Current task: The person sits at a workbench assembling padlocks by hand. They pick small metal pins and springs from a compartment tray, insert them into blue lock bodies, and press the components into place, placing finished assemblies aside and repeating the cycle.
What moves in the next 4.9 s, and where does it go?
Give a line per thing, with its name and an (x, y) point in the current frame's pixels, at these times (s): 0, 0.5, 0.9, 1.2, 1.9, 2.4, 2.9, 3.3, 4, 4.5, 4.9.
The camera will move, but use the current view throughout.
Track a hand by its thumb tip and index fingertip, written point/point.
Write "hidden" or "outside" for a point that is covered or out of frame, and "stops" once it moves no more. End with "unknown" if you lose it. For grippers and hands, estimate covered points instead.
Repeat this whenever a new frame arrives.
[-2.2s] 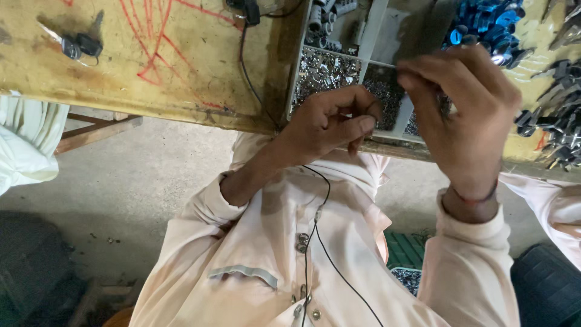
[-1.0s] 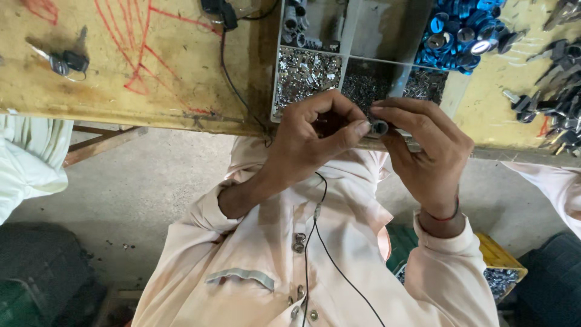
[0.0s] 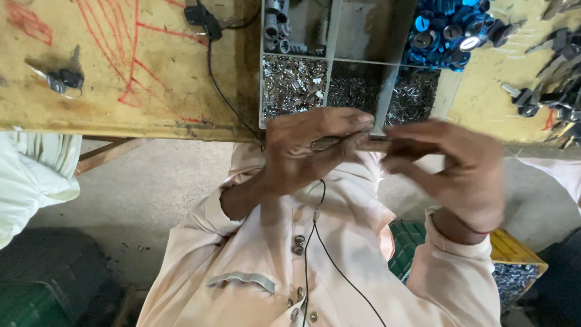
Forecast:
grey lock cylinder: (371, 127) (370, 125) (370, 124) (373, 133) (354, 110) (340, 94) (340, 95) (353, 121) hidden hidden hidden
blue lock cap: hidden (420, 49) (398, 120) (387, 139) (379, 155) (353, 95) (351, 98) (363, 123) hidden hidden hidden
black-headed keys on a ring: (502, 34) (502, 34) (502, 34) (502, 34) (502, 34) (502, 34) (506, 36) (541, 46) (394, 160) (424, 134) (447, 115)
left hand: (361, 137)/(363, 120) (355, 135)/(363, 127) (361, 147)/(366, 131) (363, 152)/(365, 146) (374, 167)/(389, 153) (348, 107)/(355, 92) (348, 111)/(354, 95) (353, 135)/(362, 120) (351, 153)/(368, 134) (363, 175)/(372, 161) (330, 115)/(326, 103)
right hand: (387, 164)/(393, 134) (434, 47)/(439, 44) (404, 126)/(402, 106) (404, 148)/(392, 132) (381, 153)/(390, 141) (499, 43)/(518, 26) (515, 28)/(506, 26) (567, 35)/(544, 40) (399, 147)/(413, 122) (386, 168)/(371, 132) (503, 92)/(552, 60)

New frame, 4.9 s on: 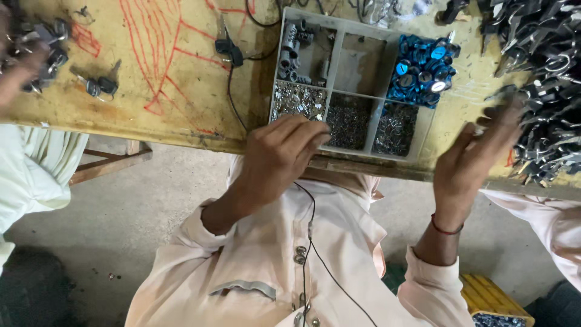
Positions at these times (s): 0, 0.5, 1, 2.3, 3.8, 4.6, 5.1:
black-headed keys on a ring: (424, 145) (446, 128) stops
small silver metal plate: hidden hidden (315, 121) (355, 135) (357, 135) (350, 131) (357, 133)
left hand: (326, 138)/(324, 127) (300, 129)/(299, 126) (311, 130)/(312, 117) (344, 137)/(351, 125) (345, 138)/(354, 123) (344, 134)/(344, 125) (349, 137)/(351, 132)
right hand: (470, 132)/(504, 108) (336, 135)/(343, 128) (338, 134)/(346, 126) (363, 134)/(357, 136) (361, 136)/(357, 132) (358, 134)/(365, 120) (364, 133)/(375, 115)

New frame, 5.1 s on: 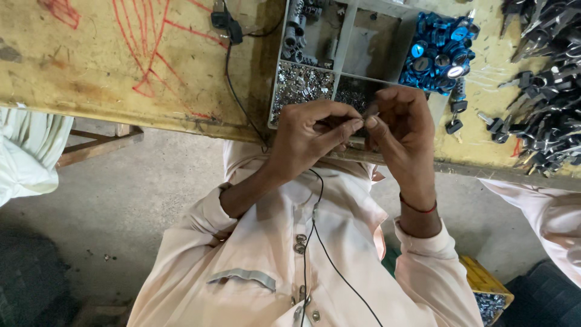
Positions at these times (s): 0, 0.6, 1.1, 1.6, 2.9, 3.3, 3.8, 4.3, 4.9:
grey lock cylinder: hidden hidden hidden hidden (354, 125) (354, 131) (350, 135) (355, 134) (356, 150)
small silver metal plate: (362, 119) hidden hidden hidden (347, 134) (348, 133) hidden hidden hidden
left hand: (354, 124)/(356, 118) (351, 130)/(353, 124) (358, 137)/(363, 131) (354, 142)/(358, 133) (337, 134)/(340, 132) (342, 138)/(336, 137) (341, 139)/(330, 140) (344, 133)/(336, 133) (346, 154)/(336, 153)
right hand: (370, 119)/(382, 100) (400, 128)/(407, 126) (363, 145)/(373, 138) (361, 145)/(374, 139) (366, 129)/(361, 114) (359, 129)/(366, 114) (365, 136)/(353, 118) (367, 133)/(361, 119) (363, 150)/(359, 136)

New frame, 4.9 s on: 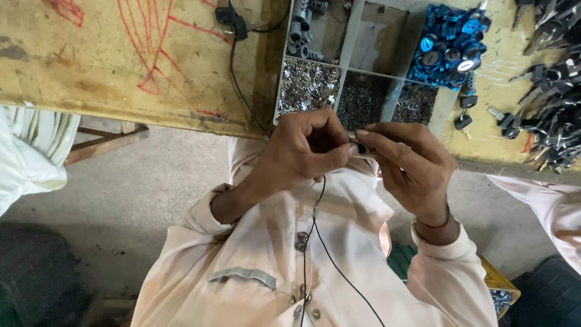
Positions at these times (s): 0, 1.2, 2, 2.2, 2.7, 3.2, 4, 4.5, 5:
grey lock cylinder: (469, 86) (469, 86) (469, 86) (469, 86) (469, 86) (469, 86) (469, 86) (475, 84) (369, 94)
blue lock cap: (469, 94) (469, 94) (469, 94) (469, 94) (469, 94) (469, 94) (469, 94) (468, 91) (379, 105)
black-headed keys on a ring: (466, 112) (466, 112) (466, 112) (466, 112) (466, 112) (466, 112) (466, 112) (460, 115) (398, 133)
grey lock cylinder: (362, 147) (357, 135) (366, 134) (368, 133) (373, 133) (370, 132) (364, 132) (360, 132) hidden
blue lock cap: hidden hidden hidden (428, 60) (397, 135) (382, 139) (383, 162) (370, 135) (380, 133)
left hand: (352, 151)/(342, 149) (351, 136)/(347, 131) (361, 145)/(367, 133) (360, 143)/(363, 136) (349, 159)/(370, 137) (354, 148)/(361, 139) (371, 167)/(388, 148) (366, 143)/(374, 124) (369, 142)/(380, 118)
right hand: (370, 146)/(366, 132) (377, 142)/(367, 125) (436, 63)/(425, 49) (444, 64)/(448, 61) (407, 132)/(415, 121) (389, 142)/(385, 132) (400, 156)/(401, 132) (449, 124)/(466, 118) (395, 139)/(438, 143)

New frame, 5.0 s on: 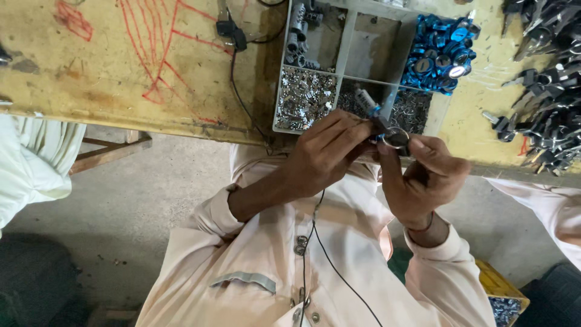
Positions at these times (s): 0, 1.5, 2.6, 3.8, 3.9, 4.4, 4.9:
small silver metal plate: hidden hidden (362, 115) hidden hidden hidden (365, 140)
left hand: (366, 146)/(376, 123) (312, 116)/(304, 113) (354, 123)/(358, 106) (353, 142)/(354, 136) (352, 136)/(350, 129) (356, 136)/(355, 128) (355, 139)/(361, 136)
right hand: (392, 144)/(434, 147) (353, 122)/(361, 115) (372, 116)/(375, 115) (380, 138)/(386, 129) (403, 128)/(414, 122) (416, 120)/(421, 120) (380, 144)/(378, 147)

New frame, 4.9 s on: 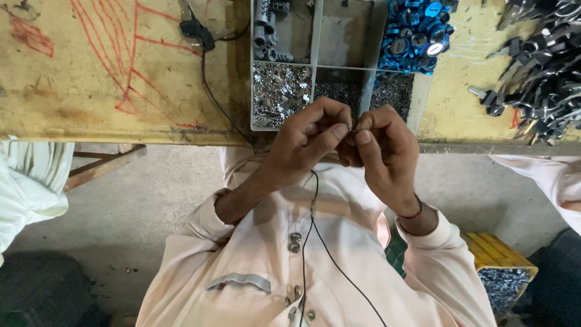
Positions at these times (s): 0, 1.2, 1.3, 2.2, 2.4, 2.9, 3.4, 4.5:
grey lock cylinder: hidden hidden hidden hidden hidden (348, 117) (342, 128) (351, 131)
small silver metal plate: (350, 129) (345, 144) (344, 148) hidden hidden hidden hidden hidden
left hand: (339, 129)/(346, 125) (339, 144)/(341, 141) (338, 148)/(342, 144) (327, 131)/(331, 129) (324, 130)/(330, 127) (333, 125)/(334, 125) (336, 126)/(327, 124) (339, 136)/(342, 124)
right hand: (366, 132)/(364, 135) (348, 145)/(355, 141) (347, 150)/(353, 146) (350, 85)/(350, 80) (275, 54)/(286, 29) (358, 120)/(347, 102) (361, 129)/(348, 116) (348, 136)/(359, 124)

